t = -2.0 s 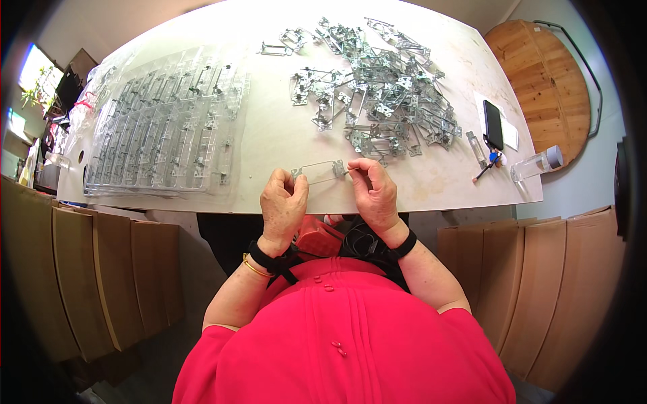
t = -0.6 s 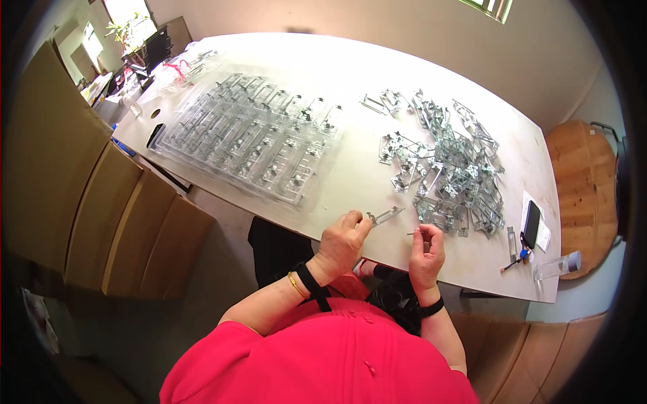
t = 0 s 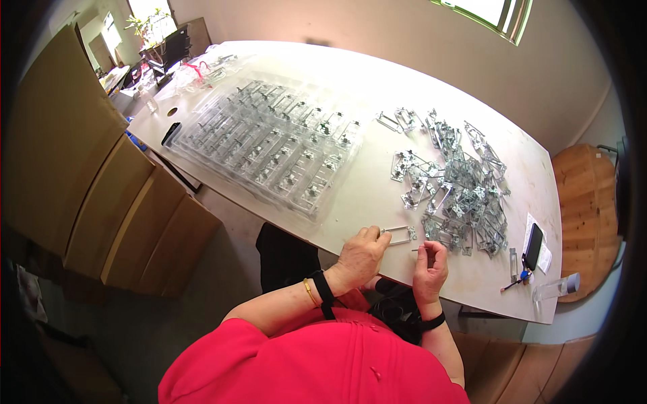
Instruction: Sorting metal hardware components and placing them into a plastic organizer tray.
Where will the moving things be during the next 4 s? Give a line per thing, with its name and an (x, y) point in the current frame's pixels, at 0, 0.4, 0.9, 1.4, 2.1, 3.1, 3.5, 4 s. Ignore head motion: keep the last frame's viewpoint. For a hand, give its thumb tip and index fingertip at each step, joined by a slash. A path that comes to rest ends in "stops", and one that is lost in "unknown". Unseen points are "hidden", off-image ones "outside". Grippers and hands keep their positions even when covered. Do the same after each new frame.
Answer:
rectangular metal bracket: (397, 235) (393, 237) (388, 199) (285, 88) hidden hidden hidden hidden
left hand: (378, 248)/(386, 235) (373, 244)/(380, 238) (364, 210)/(373, 208) (270, 99)/(275, 98) (269, 95)/(268, 93) (270, 100)/(269, 98) (266, 107)/(265, 105) (269, 108)/(269, 107)

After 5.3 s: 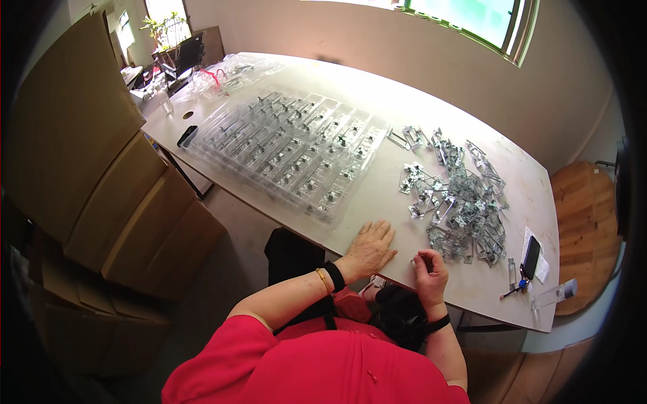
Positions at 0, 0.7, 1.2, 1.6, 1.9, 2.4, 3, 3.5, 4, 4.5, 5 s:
thin metal pin: (413, 261) (419, 260) (423, 266) (422, 264) (418, 265) (428, 295) (420, 297) (418, 296) (417, 294) (419, 288) (423, 285)
rectangular metal bracket: hidden hidden hidden hidden hidden hidden (421, 204) (416, 206) (427, 218) (408, 229) (406, 224)
left hand: (394, 251)/(392, 229) (398, 252)/(397, 230) (400, 257)/(399, 234) (400, 257)/(399, 233) (397, 253)/(396, 230) (390, 255)/(392, 232) (403, 239)/(403, 219) (406, 233)/(409, 223) (422, 241)/(428, 229) (394, 251)/(405, 238) (398, 246)/(401, 237)
right hand: (416, 258)/(420, 253) (423, 256)/(426, 253) (426, 263)/(431, 259) (426, 262)/(430, 258) (424, 260)/(427, 256) (430, 295)/(434, 289) (421, 300)/(423, 293) (420, 300)/(423, 292) (419, 298)/(422, 290) (421, 292)/(424, 286) (425, 288)/(428, 282)

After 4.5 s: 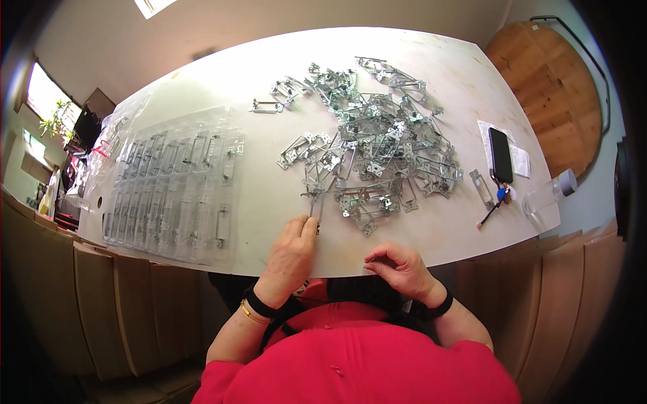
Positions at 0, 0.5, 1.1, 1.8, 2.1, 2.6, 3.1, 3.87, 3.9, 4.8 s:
thin metal pin: (364, 265) (367, 259) (366, 259) (365, 264) (365, 263) (365, 262) (366, 262) (367, 254) (366, 253) (357, 244)
rectangular metal bracket: hidden hidden hidden hidden (308, 161) (313, 141) (313, 231) (316, 247) (316, 245) (313, 235)
rectangular metal bracket: (315, 207) (311, 203) (310, 203) (301, 202) (314, 197) (328, 179) (312, 180) stops
left hand: (312, 239)/(316, 220) (314, 231)/(311, 221) (309, 230)/(306, 216) (296, 186)/(296, 184) (300, 177)/(302, 176) (315, 164)/(312, 165) (298, 256)/(303, 253) (311, 280)/(313, 266) (314, 279)/(315, 266) (309, 241)/(297, 224)

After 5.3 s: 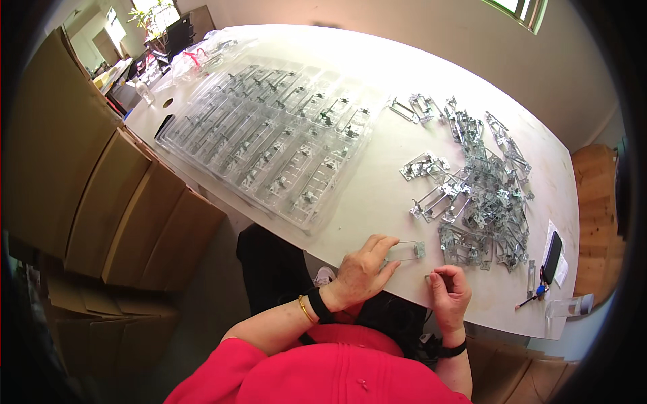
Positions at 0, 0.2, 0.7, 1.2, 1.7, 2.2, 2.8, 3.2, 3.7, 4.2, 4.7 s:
thin metal pin: (428, 276) (427, 275) (427, 274) (428, 275) (433, 266) (426, 261) stops
rectangular metal bracket: (402, 251) (402, 256) (403, 259) (403, 263) (399, 265) stops
left hand: (396, 261)/(397, 239) (396, 266)/(398, 244) (397, 268)/(398, 247) (395, 268)/(397, 248) (390, 274)/(394, 253) stops
right hand: (432, 276)/(437, 271) (433, 275)/(437, 272) (433, 276)/(438, 271) (433, 277)/(438, 273) (436, 270)/(441, 264) (430, 264)/(435, 260) stops

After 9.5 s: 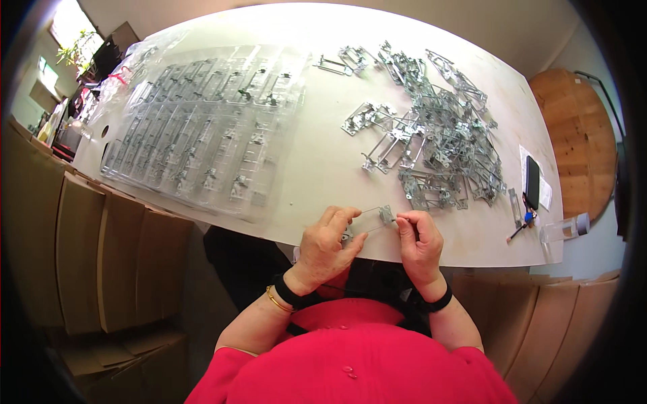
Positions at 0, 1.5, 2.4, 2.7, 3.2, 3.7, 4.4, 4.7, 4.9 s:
thin metal pin: (394, 220) (396, 220) (397, 218) (399, 221) (394, 219) (379, 228) (390, 219) stops
rectangular metal bracket: (366, 223) (369, 223) (370, 221) (373, 223) (369, 218) (363, 207) (365, 208) (371, 210) (371, 212)
left hand: (360, 235)/(358, 213) (364, 233)/(359, 211) (366, 233)/(361, 211) (366, 233)/(362, 212) (357, 229)/(360, 203) (355, 212)/(343, 191) (353, 217)/(355, 197) (368, 229)/(360, 201) (368, 230)/(359, 200)
right hand: (401, 218)/(402, 217) (401, 218)/(402, 215) (402, 218)/(404, 217) (404, 218)/(406, 219) (397, 217)/(400, 217) (383, 231)/(389, 230) (393, 220)/(396, 213) stops

